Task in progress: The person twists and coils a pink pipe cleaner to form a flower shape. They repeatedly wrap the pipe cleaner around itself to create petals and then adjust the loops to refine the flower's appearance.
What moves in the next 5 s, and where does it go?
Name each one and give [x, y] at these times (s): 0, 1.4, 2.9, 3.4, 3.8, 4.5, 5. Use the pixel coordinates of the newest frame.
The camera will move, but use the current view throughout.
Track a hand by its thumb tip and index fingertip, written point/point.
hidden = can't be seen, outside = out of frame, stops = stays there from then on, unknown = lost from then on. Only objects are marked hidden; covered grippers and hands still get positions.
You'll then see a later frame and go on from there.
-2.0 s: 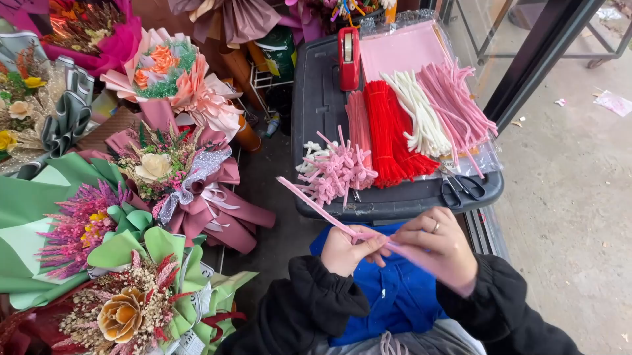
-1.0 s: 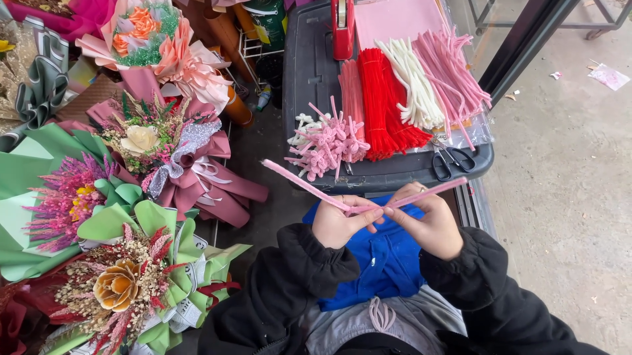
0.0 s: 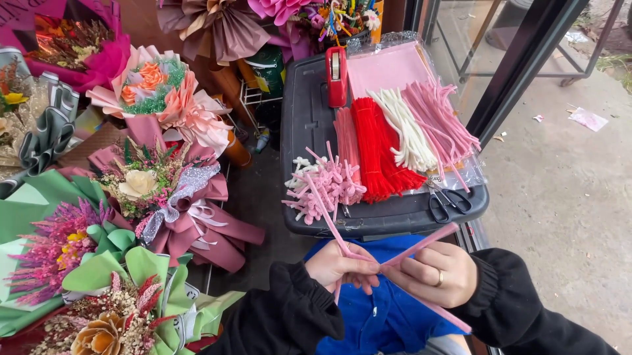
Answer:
twisted pink pipe cleaner petal: [379, 267] [353, 223] [352, 224] [368, 226] [380, 217] [385, 223] [390, 220]
left hand: [380, 267]/[380, 270] [344, 226]/[349, 218] [348, 217]/[354, 221] [368, 226]/[369, 235] [377, 231]/[377, 236] [378, 237]/[376, 241] [260, 228]/[267, 209]
right hand: [391, 268]/[385, 268] [365, 221]/[363, 220] [377, 226]/[370, 224] [393, 219]/[391, 217] [387, 214]/[389, 210] [391, 217]/[390, 215] [394, 216]/[394, 213]

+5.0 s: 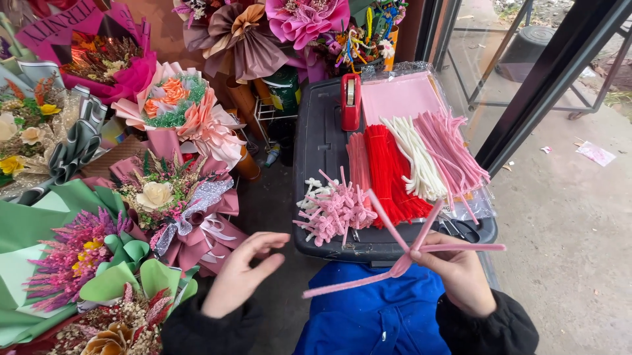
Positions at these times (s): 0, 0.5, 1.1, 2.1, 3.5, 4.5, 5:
twisted pink pipe cleaner petal: [407, 258] [410, 260] [402, 263] [397, 259] [428, 248] [389, 251] [405, 265]
left hand: [281, 257]/[289, 238] [414, 269]/[412, 258] [407, 262]/[406, 263] [406, 267]/[402, 264] [387, 239]/[416, 280] [395, 249]/[394, 258] [415, 272]/[414, 267]
right hand: [411, 254]/[411, 251] [410, 256]/[407, 261] [443, 260]/[450, 264] [408, 262]/[401, 255] [422, 238]/[420, 238] [443, 282]/[440, 280] [428, 260]/[423, 248]

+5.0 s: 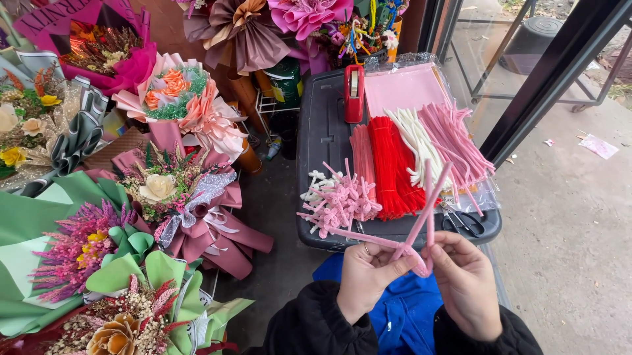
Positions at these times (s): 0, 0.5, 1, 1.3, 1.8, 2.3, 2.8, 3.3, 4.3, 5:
left hand: [421, 260]/[420, 256] [415, 263]/[413, 249] [418, 270]/[416, 259] [420, 267]/[418, 256] [424, 265]/[424, 263] [424, 265]/[423, 264] [425, 265]/[420, 262] [404, 249]/[403, 254] [411, 265]/[408, 266] [413, 256]/[412, 258]
right hand: [433, 249]/[428, 238] [423, 258]/[419, 245] [421, 259]/[416, 254] [417, 254]/[409, 258] [419, 251]/[416, 258] [422, 253]/[418, 257] [421, 252]/[417, 259] [441, 244]/[417, 249] [414, 268]/[415, 264] [415, 262]/[411, 260]

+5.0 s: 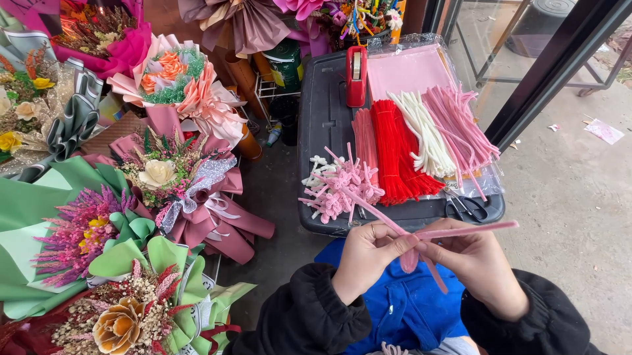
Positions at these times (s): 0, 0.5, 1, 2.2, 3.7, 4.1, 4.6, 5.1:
twisted pink pipe cleaner petal: [412, 243] [412, 245] [419, 257] [412, 262] [431, 302] [432, 298] [429, 255] [416, 275]
left hand: [415, 240]/[415, 242] [416, 241]/[413, 242] [426, 261]/[421, 262] [426, 268]/[415, 293] [430, 314]/[440, 317] [427, 307]/[436, 311] [417, 254]/[417, 250] [416, 284]/[420, 296]
right hand: [418, 245]/[414, 244] [424, 254]/[416, 241] [434, 254]/[432, 255] [411, 253]/[407, 251] [455, 311]/[439, 311] [442, 305]/[433, 300] [425, 251]/[434, 263] [441, 272]/[455, 265]

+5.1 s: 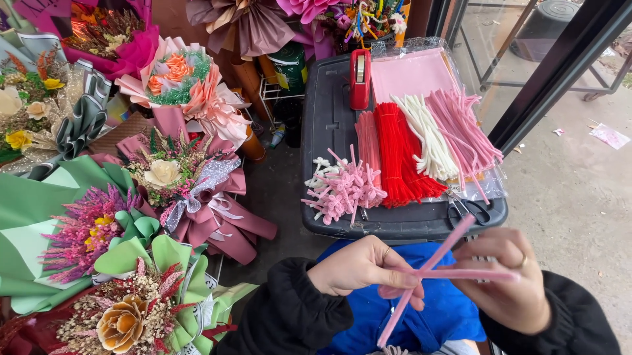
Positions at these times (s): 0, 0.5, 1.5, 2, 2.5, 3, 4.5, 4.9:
twisted pink pipe cleaner petal: [418, 275] [418, 276] [404, 239] [409, 256] [416, 245] [408, 248] [424, 259] [428, 261]
left hand: [418, 284]/[421, 296] [420, 284]/[422, 292] [402, 249]/[400, 246] [403, 261]/[413, 235] [415, 251]/[411, 246] [411, 272]/[415, 248] [430, 269]/[422, 271] [436, 272]/[428, 275]
right hand: [443, 273]/[457, 265] [426, 274]/[425, 273] [411, 232]/[415, 236] [397, 255]/[402, 253] [432, 249]/[430, 243] [422, 241]/[418, 237] [472, 252]/[466, 240] [486, 249]/[487, 245]

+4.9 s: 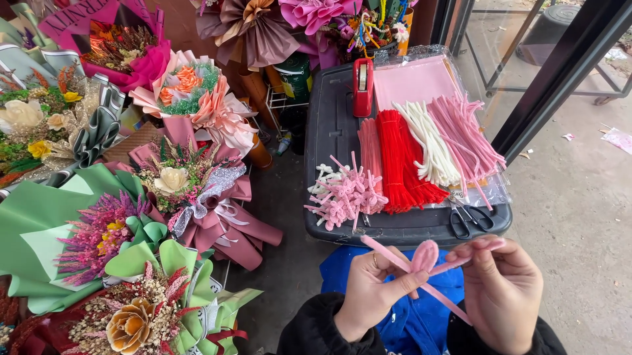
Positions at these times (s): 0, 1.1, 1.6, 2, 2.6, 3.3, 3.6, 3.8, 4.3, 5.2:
twisted pink pipe cleaner petal: [422, 264] [422, 261] [442, 276] [449, 282] [449, 283] [443, 273] [439, 271] [439, 272] [439, 270] [432, 273]
left hand: [428, 275]/[421, 279] [424, 267]/[428, 270] [441, 284]/[428, 288] [446, 294]/[437, 295] [448, 294]/[438, 294] [442, 283]/[434, 291] [441, 282]/[436, 288] [441, 282]/[435, 292] [437, 285]/[431, 294] [433, 286]/[427, 296]
right hand: [479, 253]/[480, 249] [504, 287]/[484, 283] [483, 270]/[472, 257] [478, 290]/[472, 281] [475, 290]/[470, 286] [479, 271]/[475, 253] [459, 262]/[461, 255] [458, 255]/[464, 246] [463, 231]/[469, 238] [442, 246]/[452, 262]

